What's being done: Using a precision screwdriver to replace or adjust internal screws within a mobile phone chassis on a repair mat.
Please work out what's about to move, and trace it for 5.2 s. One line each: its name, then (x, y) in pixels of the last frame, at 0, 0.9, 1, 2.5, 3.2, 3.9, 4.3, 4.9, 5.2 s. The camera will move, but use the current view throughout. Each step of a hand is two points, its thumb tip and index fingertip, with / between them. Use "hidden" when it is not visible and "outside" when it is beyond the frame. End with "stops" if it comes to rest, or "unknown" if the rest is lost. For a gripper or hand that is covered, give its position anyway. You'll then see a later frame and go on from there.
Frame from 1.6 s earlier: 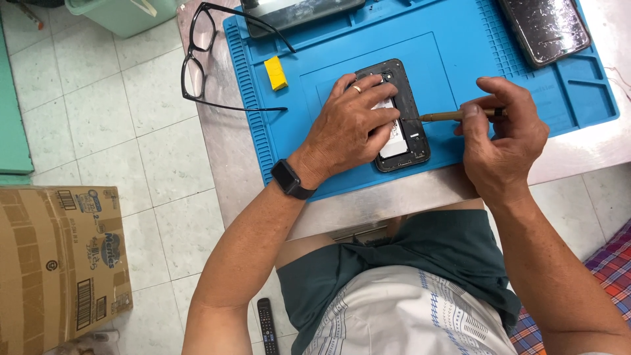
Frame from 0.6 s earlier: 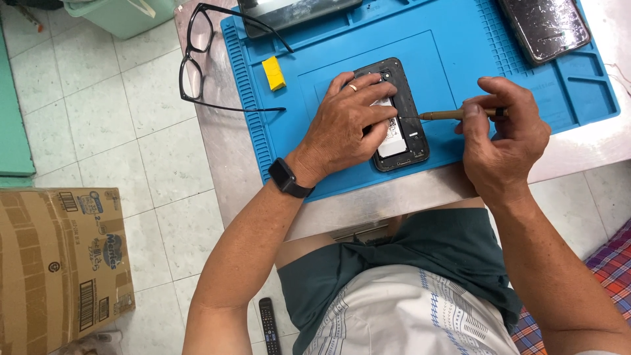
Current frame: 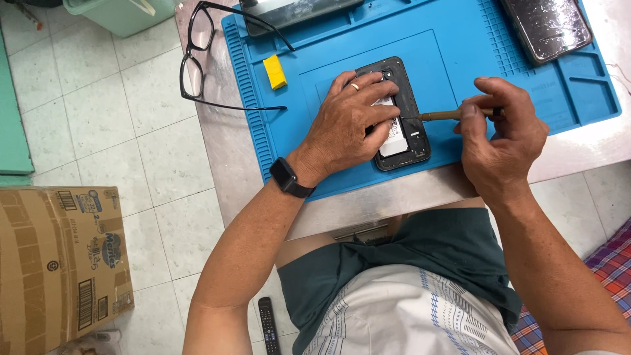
gold precision screwdriver: (454, 115) (455, 115) (457, 114) (454, 118) (452, 117) (429, 110) (414, 110) (423, 95) (428, 91)
left hand: (385, 118)/(397, 116) (390, 120)/(400, 119) (389, 119)/(401, 118) (386, 122)/(404, 116) (383, 114)/(401, 110) (374, 105)/(394, 95) (366, 80)/(372, 66) (359, 76)/(365, 63) (358, 75)/(365, 64)
right hand: (473, 102)/(481, 82) (476, 103)/(485, 81) (479, 103)/(487, 81) (476, 106)/(482, 89) (473, 103)/(480, 86) (444, 97)/(425, 72) (414, 98)/(383, 78) (404, 89)/(395, 68) (404, 85)/(397, 65)

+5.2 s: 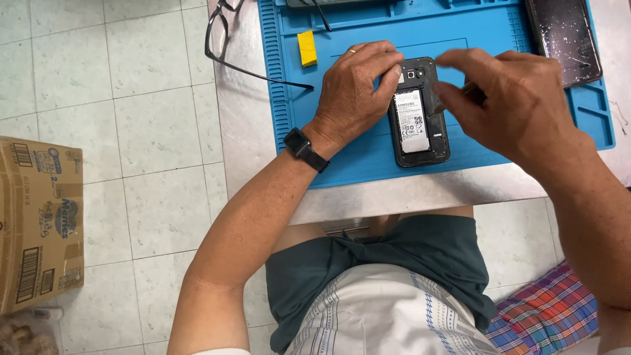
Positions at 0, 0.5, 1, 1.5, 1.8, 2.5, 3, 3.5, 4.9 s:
gold precision screwdriver: (463, 93) (459, 91) (470, 90) (521, 31) outside outside outside outside outside
left hand: (396, 66)/(402, 58) (396, 65)/(402, 56) (395, 70)/(401, 60) (393, 67)/(399, 57) (394, 68)/(399, 54) (395, 77)/(399, 67) (396, 80)/(399, 68) (396, 79)/(400, 68) (389, 69)/(393, 69)
right hand: (440, 84)/(439, 62) (454, 90)/(439, 50) (454, 90)/(450, 52) outside/(557, 12) outside outside outside outside outside

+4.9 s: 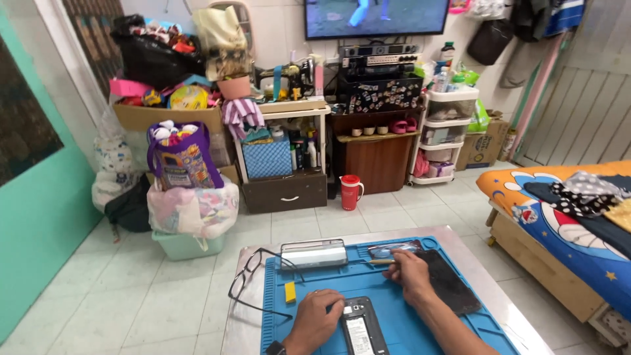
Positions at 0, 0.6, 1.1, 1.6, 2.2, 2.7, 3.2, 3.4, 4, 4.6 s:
gold precision screwdriver: (385, 261) (387, 264) (389, 263) (390, 261) (386, 266) (386, 268) (389, 270) (392, 271) (391, 281) (405, 279)
left hand: (342, 301)/(346, 302) (339, 296)/(343, 298) (339, 298)/(344, 302) (335, 289)/(342, 289) (334, 292)/(340, 297) (337, 294)/(341, 291) (336, 296)/(339, 289) (337, 297)/(339, 289) (336, 298)/(338, 285) (332, 290)/(335, 279)
right hand: (396, 255)/(389, 250) (397, 255)/(388, 252) (398, 254)/(388, 251) (397, 252)/(392, 248) (393, 257)/(387, 252) (393, 259)/(386, 254) (395, 260)/(389, 256) (396, 260)/(390, 257) (392, 266)/(385, 262) (404, 266)/(407, 272)

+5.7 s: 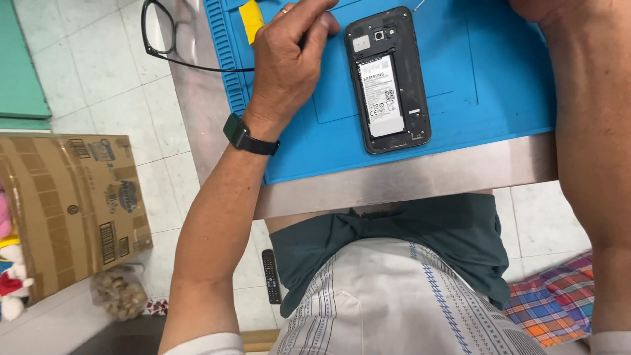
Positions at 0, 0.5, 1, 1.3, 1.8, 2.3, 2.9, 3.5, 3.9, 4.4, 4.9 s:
gold precision screwdriver: hidden hidden outside (449, 8) outside outside outside outside outside outside outside
left hand: (323, 20)/outside outside outside outside (358, 20)/(359, 0) (388, 45)/(383, 21) (383, 40)/(380, 26) (383, 40)/(382, 27) (386, 42)/(382, 18) (392, 45)/(383, 2) (353, 5)/outside

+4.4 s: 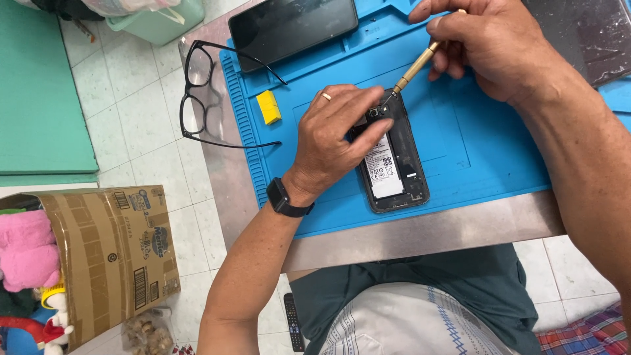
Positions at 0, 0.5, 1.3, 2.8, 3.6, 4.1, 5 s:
gold precision screwdriver: (418, 64) (430, 67) (472, 91) (468, 92) (463, 95) (458, 98) (507, 90)
left hand: (390, 120)/(378, 91) (354, 94)/(345, 60) (372, 102)/(364, 74) (394, 120)/(395, 114) (396, 120)/(393, 115) (393, 114)/(387, 115) (349, 84)/(350, 64)
right hand: (430, 29)/(412, 20) (447, 38)/(429, 19) (499, 69)/(483, 63) (492, 66)/(474, 60) (483, 74)/(472, 59) (472, 83)/(474, 50) (538, 61)/(549, 19)

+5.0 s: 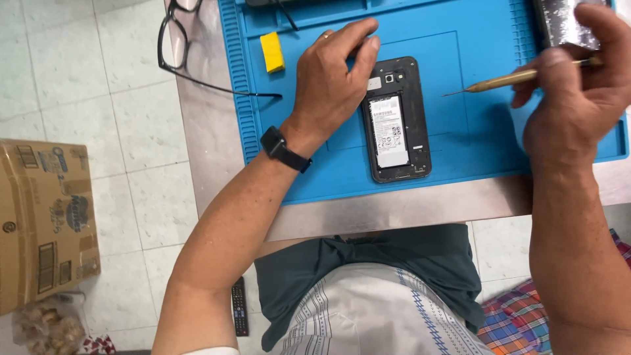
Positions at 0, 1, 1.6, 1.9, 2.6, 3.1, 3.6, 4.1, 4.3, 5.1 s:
gold precision screwdriver: (518, 77) (487, 108) (459, 96) (454, 99) (446, 99) (436, 95) (436, 98) (444, 62) (421, 93) hidden
left hand: (374, 43)/(376, 23) (377, 49)/(383, 48) (375, 47)/(380, 50) (374, 47)/(380, 53) (377, 49)/(381, 52) (375, 47)/(379, 53) (374, 46)/(379, 54) (374, 5)/(381, 14) (373, 47)/(361, 61) (369, 43)/(375, 41)
right hand: (550, 54)/(573, 13) (525, 84)/(525, 63) (485, 61)/(462, 49) (477, 65)/(454, 53) (467, 64)/(443, 59) (446, 83)/(427, 46) (446, 88)/(417, 58) (444, 34)/(433, 10) (444, 87)/(432, 74) (421, 73)/(392, 42)

